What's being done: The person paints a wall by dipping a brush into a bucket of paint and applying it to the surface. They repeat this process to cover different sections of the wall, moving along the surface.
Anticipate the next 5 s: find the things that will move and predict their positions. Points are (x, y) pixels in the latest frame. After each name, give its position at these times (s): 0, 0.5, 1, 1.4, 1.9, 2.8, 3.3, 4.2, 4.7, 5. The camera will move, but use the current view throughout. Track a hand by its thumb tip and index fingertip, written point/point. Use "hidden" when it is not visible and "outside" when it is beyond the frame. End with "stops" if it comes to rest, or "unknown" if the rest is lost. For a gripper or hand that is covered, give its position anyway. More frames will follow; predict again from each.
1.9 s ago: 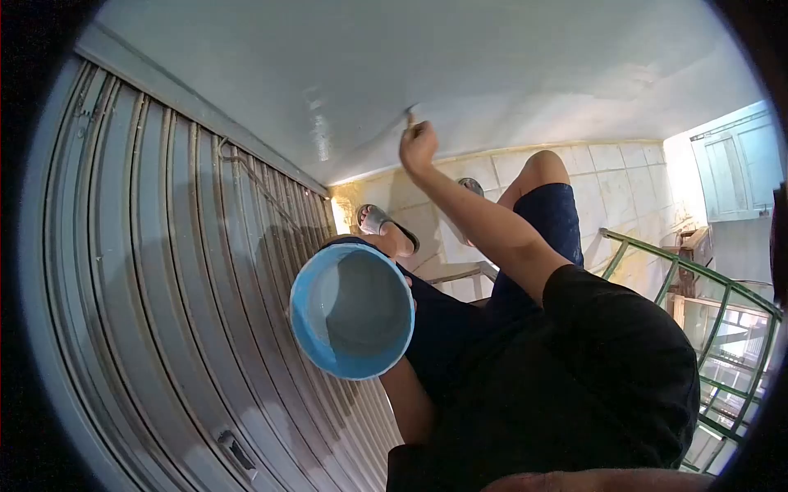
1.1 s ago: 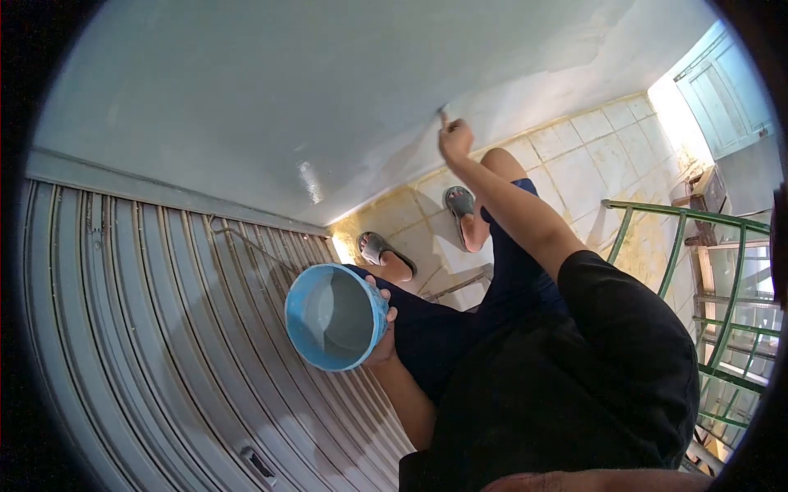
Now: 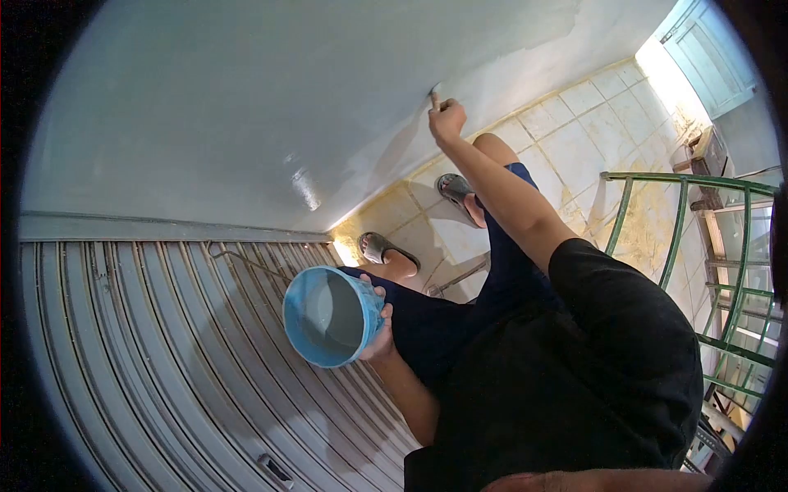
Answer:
blue plastic paint bucket: (332, 317) (332, 309) (334, 309) (336, 309) (332, 302) (325, 322) (326, 316) (369, 281) (360, 301) (363, 300)
wooden-handled paintbrush: (436, 101) (422, 115) (468, 89) (380, 155) (464, 97) (357, 166) (393, 146) (376, 242) (356, 312) (357, 311)
right hand: (432, 99)/(440, 110) (420, 121)/(429, 122) (465, 91)/(471, 97) (386, 157)/(390, 156) (462, 100)/(466, 103) (362, 175)/(366, 176) (395, 149)/(401, 149) (410, 242)/(392, 218) (369, 303)/(371, 301) (367, 301)/(369, 296)

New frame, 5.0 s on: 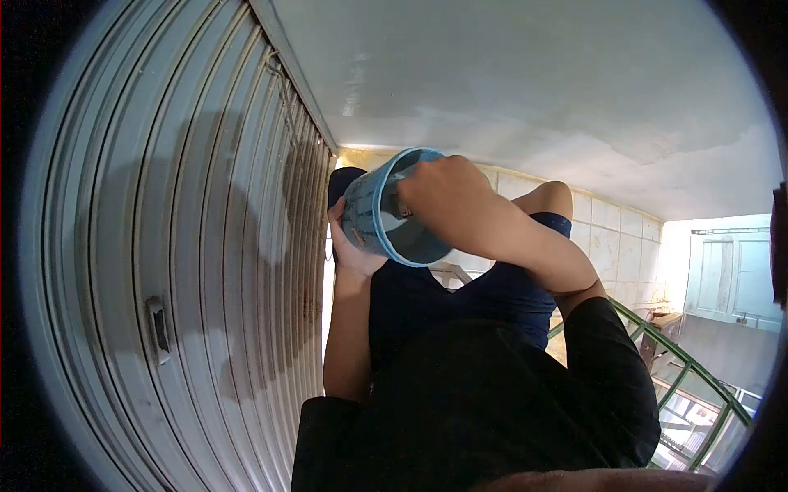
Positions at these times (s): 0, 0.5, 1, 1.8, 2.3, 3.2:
wooden-handled paintbrush: (403, 207) (420, 204) (417, 201) (429, 197) (439, 200) (434, 179)
right hand: (423, 204)/(426, 202) (442, 200)/(444, 199) (442, 208)/(441, 208) (454, 200)/(466, 201) (462, 195)/(470, 200) (465, 192)/(457, 204)

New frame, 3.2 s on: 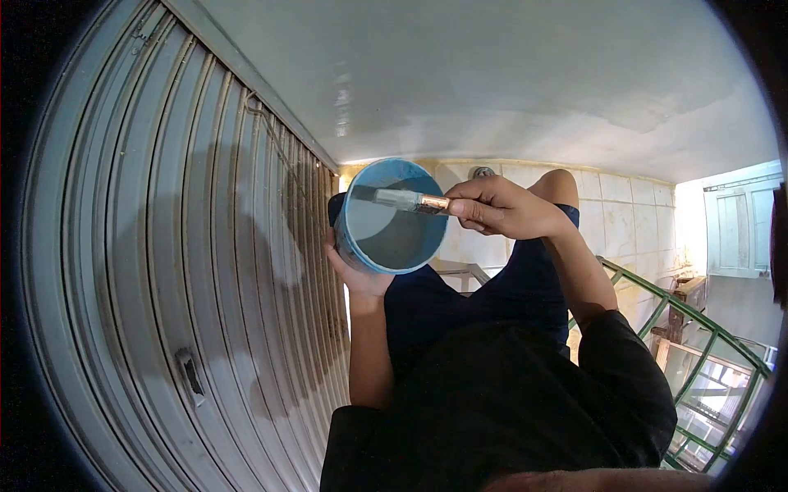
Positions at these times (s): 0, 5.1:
wooden-handled paintbrush: (421, 202) (440, 135)
right hand: (452, 212)/(448, 221) (434, 145)/(438, 138)

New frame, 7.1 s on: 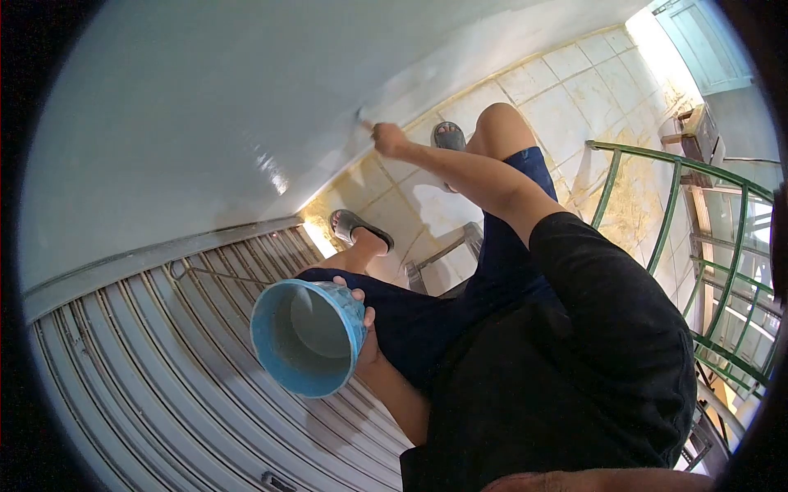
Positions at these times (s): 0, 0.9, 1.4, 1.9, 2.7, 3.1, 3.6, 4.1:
blue plastic paint bucket: (308, 337) (305, 324) (303, 319) (303, 324) (304, 323) (303, 325) (304, 324) (302, 332)
wooden-handled paintbrush: (367, 124) (399, 98) (400, 97) (392, 99) (433, 74) (321, 163) (431, 82) (300, 175)
left hand: (307, 342)/(309, 287) (304, 325)/(309, 278) (304, 322)/(309, 272) (302, 324)/(306, 277) (304, 331)/(306, 277) stops
right hand: (374, 136)/(372, 128) (397, 115)/(395, 107) (409, 110)/(407, 106) (393, 117)/(391, 114) (429, 94)/(432, 84) (341, 168)/(339, 164) (415, 100)/(412, 99) (323, 176)/(316, 172)

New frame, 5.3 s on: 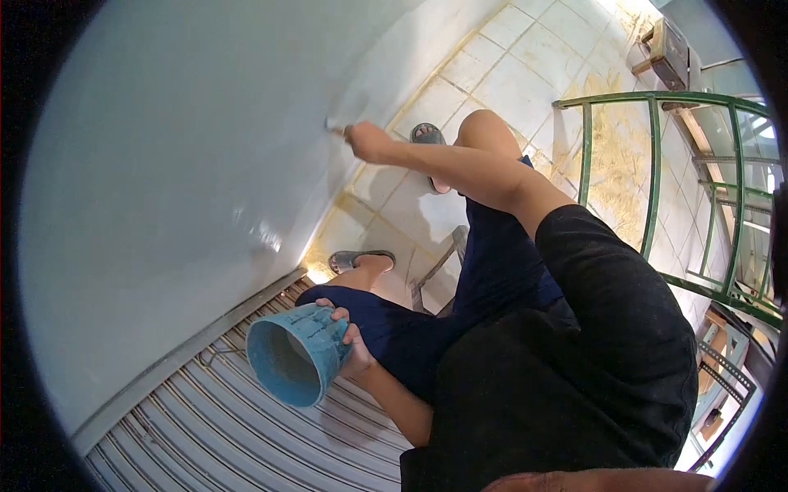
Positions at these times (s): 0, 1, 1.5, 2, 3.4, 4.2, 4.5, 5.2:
blue plastic paint bucket: (295, 354) (294, 341) (293, 338) (293, 336) (293, 330) (302, 318) stops
wooden-handled paintbrush: (339, 130) (369, 102) (385, 89) (421, 69) (426, 57) (363, 116) (404, 66) (377, 95)
left hand: (301, 355)/(300, 310) (299, 342)/(300, 295) (300, 340)/(301, 292) (297, 338)/(299, 291) (297, 327)/(301, 285) (306, 320)/(317, 274) stops
right hand: (355, 141)/(344, 135) (375, 116)/(373, 115) (396, 93)/(393, 92) (420, 83)/(425, 81) (429, 70)/(429, 69) (379, 117)/(372, 116) (417, 68)/(412, 67) (392, 99)/(391, 94)

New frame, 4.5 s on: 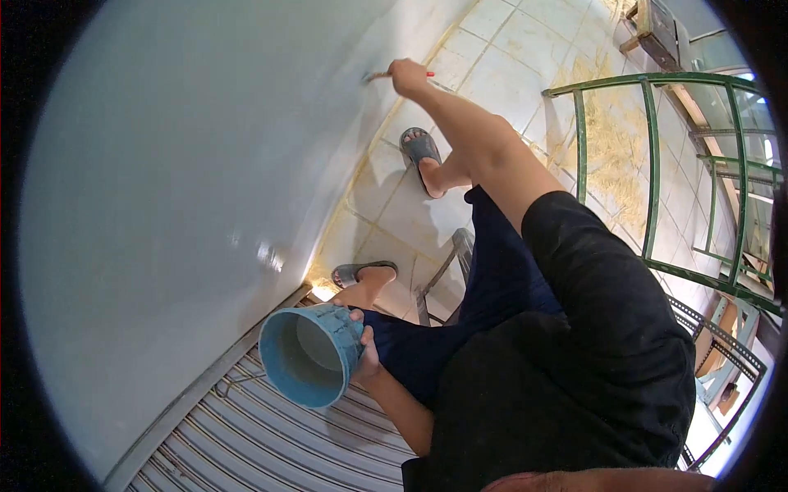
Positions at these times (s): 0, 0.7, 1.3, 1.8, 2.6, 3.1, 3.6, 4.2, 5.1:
blue plastic paint bucket: (309, 355) (312, 354) (314, 354) (317, 359) (317, 371) (320, 365) stops
wooden-handled paintbrush: (383, 75) (358, 110) (388, 48) (310, 192) (344, 82) (306, 185) (382, 56) (306, 181) (361, 67)
left hand: (313, 356)/(317, 310) (315, 356)/(317, 309) (316, 358)/(319, 309) (317, 358)/(321, 314) (315, 368)/(314, 327) (324, 359)/(327, 317) stops
right hand: (396, 76)/(392, 74) (374, 113)/(372, 107) (392, 56)/(395, 61) (328, 183)/(325, 179) (343, 92)/(348, 93) (317, 178)/(324, 175) (375, 64)/(380, 78) (323, 178)/(324, 175) (365, 80)/(366, 78)

